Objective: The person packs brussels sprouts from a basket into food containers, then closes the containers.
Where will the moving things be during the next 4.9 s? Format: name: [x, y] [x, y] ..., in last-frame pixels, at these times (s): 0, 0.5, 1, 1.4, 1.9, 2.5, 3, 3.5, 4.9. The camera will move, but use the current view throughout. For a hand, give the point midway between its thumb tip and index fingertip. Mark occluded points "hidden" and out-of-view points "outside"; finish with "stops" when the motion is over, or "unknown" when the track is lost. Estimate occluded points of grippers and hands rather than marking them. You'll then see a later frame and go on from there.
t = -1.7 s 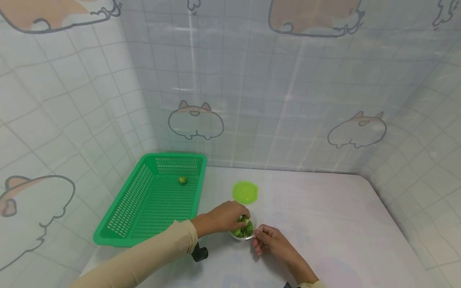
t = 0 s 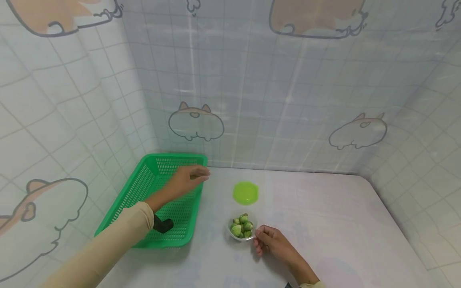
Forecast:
green brussels sprout: [183, 181] [183, 181] [183, 181] [182, 181] [182, 180] [182, 181] [185, 180] [190, 183] [236, 222]
left hand: [201, 177] [184, 173] [179, 175] [176, 179] [176, 181] [175, 181] [179, 182] [183, 185] [234, 226]

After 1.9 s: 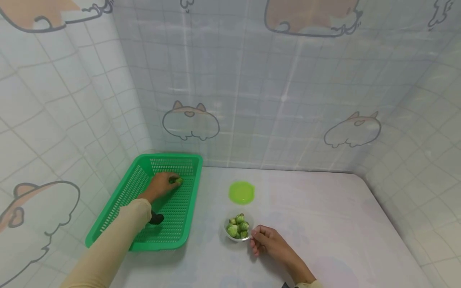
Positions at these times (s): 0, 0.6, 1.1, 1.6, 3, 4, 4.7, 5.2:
green brussels sprout: [179, 182] [178, 182] [182, 181] [188, 185] [236, 222] [244, 232] stops
left hand: [172, 182] [171, 182] [175, 183] [181, 187] [234, 226] [240, 236] [237, 216] [220, 189]
right hand: [245, 239] [244, 239] [245, 240] [244, 242] [243, 241] [245, 239] [245, 239] [257, 217]

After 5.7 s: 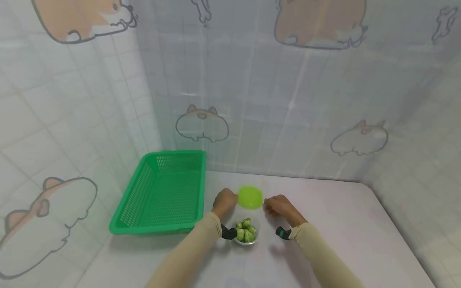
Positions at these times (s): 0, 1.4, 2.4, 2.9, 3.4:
round lime green lid: [250, 198] [251, 201] [246, 226] stops
left hand: [227, 200] [231, 200] [224, 222] [225, 225] [225, 227]
right hand: [260, 205] [259, 208] [254, 237] stops

